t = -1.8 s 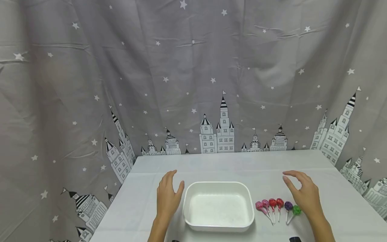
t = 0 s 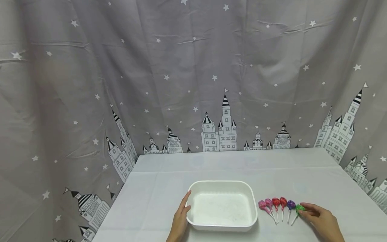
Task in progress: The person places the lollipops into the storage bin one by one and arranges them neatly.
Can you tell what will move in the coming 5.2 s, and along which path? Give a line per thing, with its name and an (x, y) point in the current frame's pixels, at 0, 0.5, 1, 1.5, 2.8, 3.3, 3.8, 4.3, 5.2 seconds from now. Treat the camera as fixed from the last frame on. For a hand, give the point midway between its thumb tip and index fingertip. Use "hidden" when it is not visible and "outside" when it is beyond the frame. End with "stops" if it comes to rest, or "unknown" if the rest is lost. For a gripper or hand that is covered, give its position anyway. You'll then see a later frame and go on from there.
green lollipop: (299, 210) (299, 210) (300, 210) (302, 211) (283, 190) (260, 183) (237, 176) (213, 175) (196, 195)
right hand: (291, 206) (291, 206) (292, 206) (293, 206) (275, 188) (252, 180) (229, 174) (206, 173) (189, 192)

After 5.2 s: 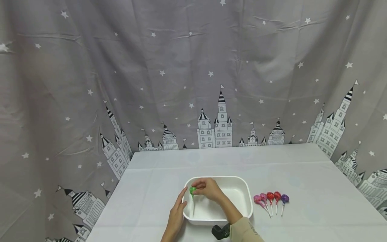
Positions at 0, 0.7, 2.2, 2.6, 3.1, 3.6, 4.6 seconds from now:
right hand: (185, 189) (186, 192) (188, 193) (194, 191) (227, 178) (271, 181) (276, 197)

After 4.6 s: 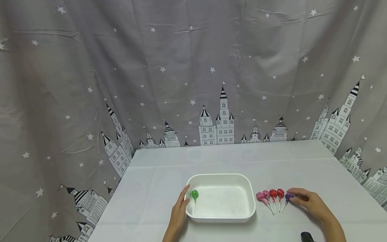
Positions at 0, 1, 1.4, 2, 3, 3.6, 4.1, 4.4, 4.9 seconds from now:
purple lollipop: (288, 198) (289, 195) (286, 186) (266, 171) (213, 182) (201, 189) (201, 193) stops
right hand: (279, 194) (281, 192) (278, 184) (259, 170) (205, 180) (194, 187) (194, 191) stops

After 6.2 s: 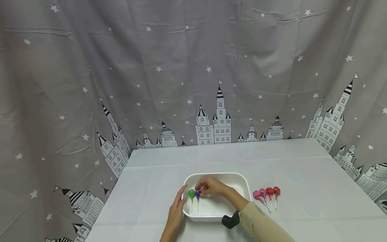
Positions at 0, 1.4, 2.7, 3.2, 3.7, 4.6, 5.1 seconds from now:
red lollipop: (277, 192) (277, 192) (277, 192) (277, 192) (277, 191) (278, 190) (278, 184)
right hand: (192, 191) (208, 165) (272, 184) (267, 189) (268, 190) (269, 188) (269, 181)

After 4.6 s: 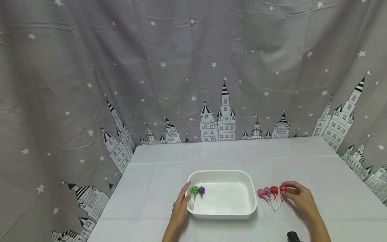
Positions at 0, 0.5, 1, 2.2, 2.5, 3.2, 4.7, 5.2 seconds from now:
red lollipop: (283, 190) (284, 183) (269, 169) (214, 177) (209, 183) (208, 188) stops
right hand: (274, 187) (274, 180) (260, 167) (205, 176) (200, 182) (200, 187) (200, 189) (205, 181)

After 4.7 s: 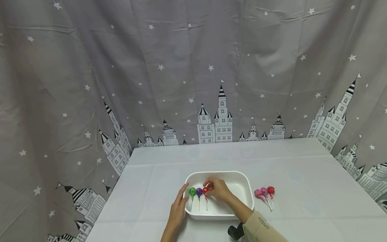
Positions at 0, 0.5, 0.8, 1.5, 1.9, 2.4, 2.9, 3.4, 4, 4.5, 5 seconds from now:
red lollipop: (271, 192) (271, 192) (271, 192) (271, 192) (271, 192) (271, 192) (271, 191) (272, 190) (272, 186) (267, 177) (249, 170)
right hand: (198, 190) (202, 182) (212, 174) (263, 175) (267, 187) (264, 190) (264, 191) (265, 191) (265, 187) (260, 177) (242, 170)

